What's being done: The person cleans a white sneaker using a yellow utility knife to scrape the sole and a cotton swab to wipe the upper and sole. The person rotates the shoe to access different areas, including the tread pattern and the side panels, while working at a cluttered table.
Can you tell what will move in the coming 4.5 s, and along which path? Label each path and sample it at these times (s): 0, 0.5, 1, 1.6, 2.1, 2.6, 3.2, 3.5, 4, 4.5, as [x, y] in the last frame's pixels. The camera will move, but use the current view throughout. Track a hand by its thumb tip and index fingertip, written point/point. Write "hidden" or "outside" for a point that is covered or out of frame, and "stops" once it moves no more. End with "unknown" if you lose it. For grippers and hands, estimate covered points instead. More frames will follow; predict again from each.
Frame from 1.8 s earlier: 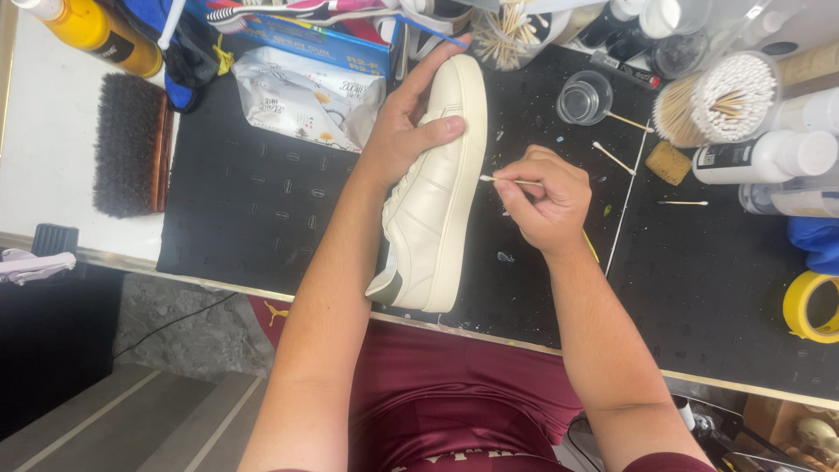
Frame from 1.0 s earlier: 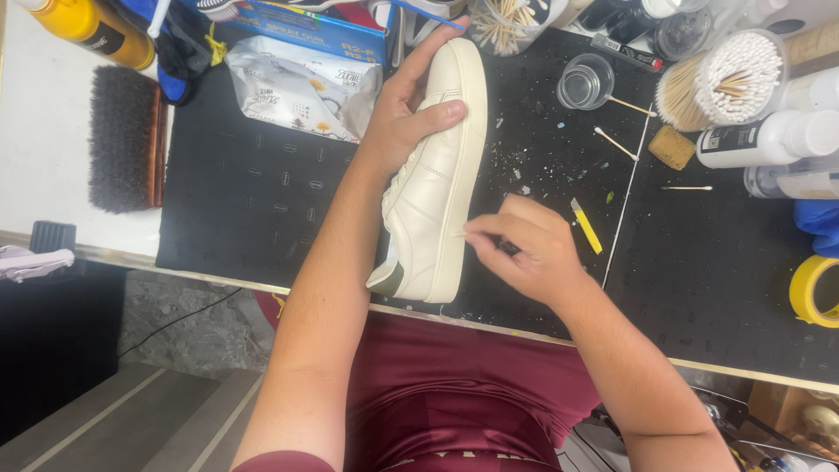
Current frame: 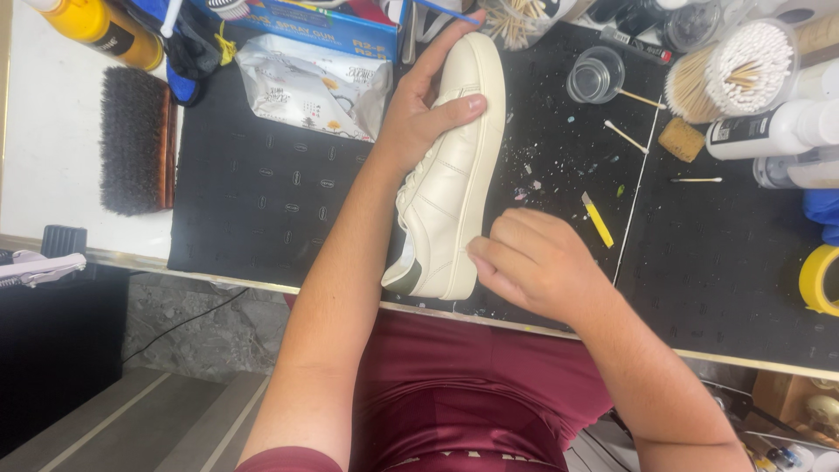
white sneaker: [454, 170] [455, 173] [449, 164] [464, 175] [471, 169] [429, 143] [462, 216] [488, 182] [498, 145] [479, 130]
wooden cotton swab: [501, 188] [524, 152] [546, 182] [571, 172] [578, 209] [574, 192] [606, 41] [605, 42] [556, 138] [640, 86]
left hand: [481, 111]/[474, 28] [483, 108]/[478, 26] [467, 99]/[473, 24] [429, 94]/[472, 23] [434, 88]/[493, 2] [327, 158]/[316, 38] [384, 174]/[477, 149] [447, 206]/[470, 104] [484, 127]/[491, 87] [459, 85]/[474, 31]
right hand: [480, 255]/[481, 248] [512, 154]/[520, 150] [543, 185]/[542, 179] [578, 172]/[574, 168] [583, 201]/[578, 199] [589, 191]/[572, 190] [621, 53]/[611, 62] [610, 62]/[600, 63] [572, 145]/[564, 143] [637, 86]/[643, 88]

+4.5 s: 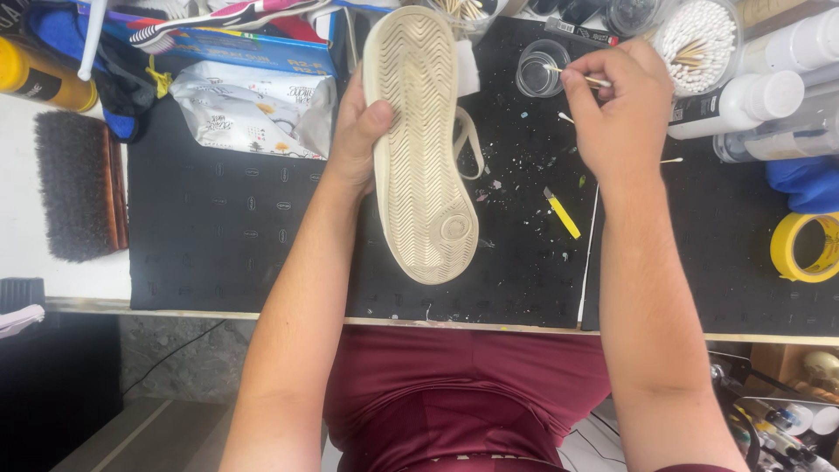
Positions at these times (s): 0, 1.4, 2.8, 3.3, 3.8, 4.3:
wooden cotton swab: [577, 76] [595, 72] [600, 119] hidden hidden hidden
small bunch of cotton swabs: [568, 119] [568, 119] [591, 122] [580, 123] [570, 128] hidden
left hand: [385, 106]/[401, 47] [356, 89]/[397, 44] [354, 82]/[399, 44] [355, 86]/[401, 50] [354, 87]/[397, 46] [347, 84]/[388, 47]
right hand: [570, 78]/[576, 79] [684, 51]/[685, 39] [604, 149]/[623, 128] [577, 146]/[588, 135] [572, 141]/[582, 140] [568, 9]/outside

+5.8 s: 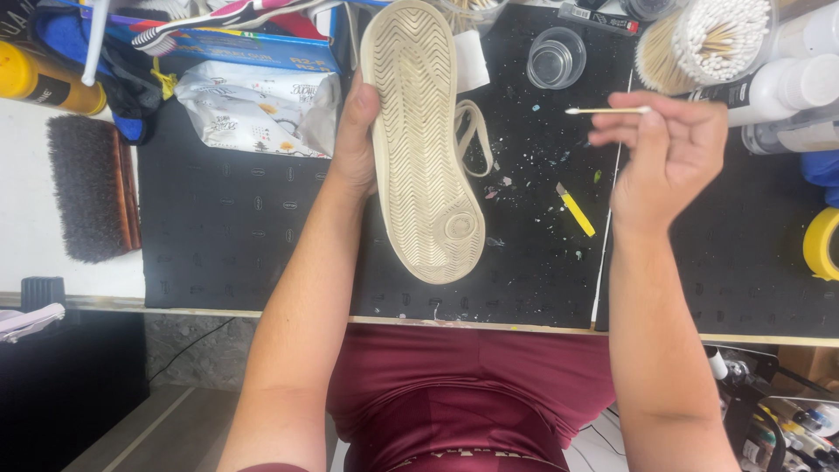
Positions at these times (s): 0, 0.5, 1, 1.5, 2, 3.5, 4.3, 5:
white sneaker: [421, 142] [422, 142] [418, 143] [421, 128] [419, 129] [430, 125] [421, 135] [422, 129]
wooden cotton swab: [608, 110] [586, 66] [569, 87] [520, 188] [509, 179] [590, 62] [500, 193] [505, 186]
left hand: [365, 94]/[411, 42] [367, 90]/[416, 52] [361, 94]/[408, 43] [352, 93]/[402, 58] [356, 94]/[399, 54] [364, 90]/[394, 38] [358, 106]/[388, 39] [363, 91]/[388, 42]
right hand: [649, 108]/[661, 103] [601, 72]/[604, 65] [590, 109]/[577, 86] [525, 183]/[521, 178] [504, 180]/[504, 169] [592, 61]/[594, 63] [505, 191]/[507, 182] [494, 183]/[495, 175]

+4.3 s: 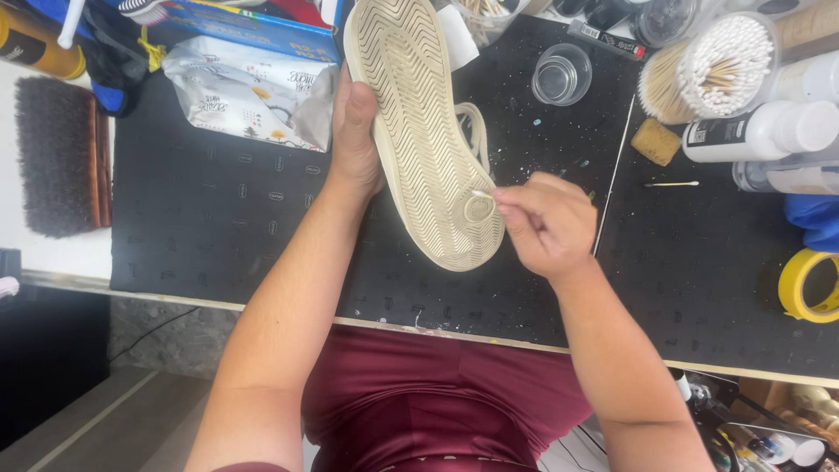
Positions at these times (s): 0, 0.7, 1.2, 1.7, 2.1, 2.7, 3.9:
left hand: [359, 94]/[396, 29] [365, 79]/[396, 33] [365, 79]/[401, 34] [365, 82]/[398, 36] [363, 80]/[398, 40] stops
right hand: [501, 197]/[504, 188] [491, 188]/[493, 180] [486, 193]/[489, 186] [493, 184]/[497, 177] [496, 178]/[501, 173] [490, 185]/[492, 178] [496, 179]/[498, 173]

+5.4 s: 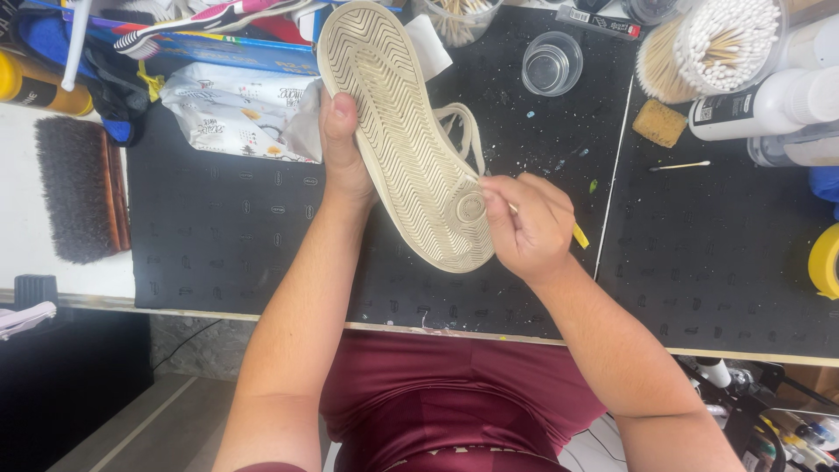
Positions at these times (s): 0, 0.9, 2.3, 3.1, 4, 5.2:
white sneaker: [401, 138] [404, 138] [406, 141] [406, 141] [405, 151] [420, 188]
wooden cotton swab: [492, 193] [492, 199] [571, 70] [583, 79] [539, 183] [530, 192]
left hand: [338, 104]/[376, 55] [342, 100]/[380, 53] [346, 96]/[376, 17] [339, 100]/[376, 15] [342, 111]/[350, 18] [376, 113]/[364, 62]
right hand: [481, 192]/[481, 185] [483, 190]/[484, 183] [565, 64]/[579, 69] [575, 74]/[583, 84] [539, 189]/[533, 187] [536, 199]/[525, 198]

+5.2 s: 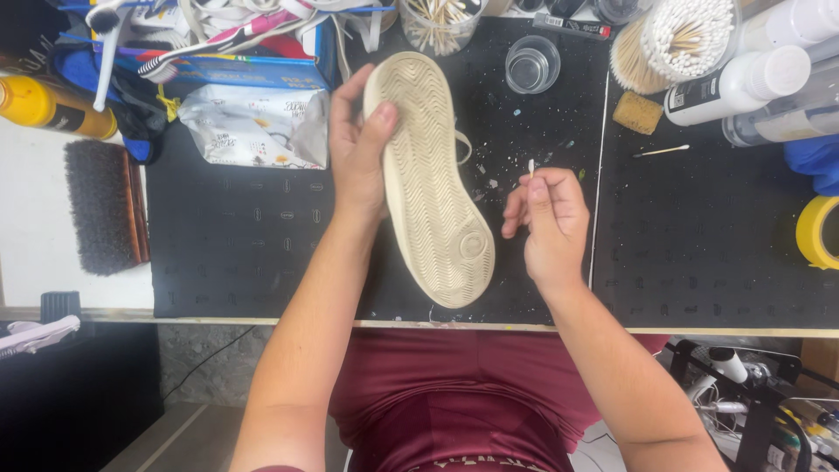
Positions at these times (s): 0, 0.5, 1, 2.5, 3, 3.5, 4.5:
white sneaker: [427, 180] [418, 145] [419, 136] [411, 135] [416, 135] [414, 138] [410, 138]
wooden cotton swab: [531, 176] [536, 204] [522, 173] [508, 178] [518, 173] [495, 186] [464, 194]
left hand: [383, 109]/[368, 69] [354, 79]/[367, 35] [339, 88]/[349, 44] [365, 100]/[331, 56] [367, 99]/[334, 56] [367, 92]/[351, 44] [369, 82]/[346, 32]
right hand: [536, 182]/[526, 183] [530, 205]/[531, 197] [514, 172]/[514, 164] [500, 170]/[505, 167] [504, 167]/[509, 165] [487, 185]/[489, 175] [464, 185]/[462, 179]

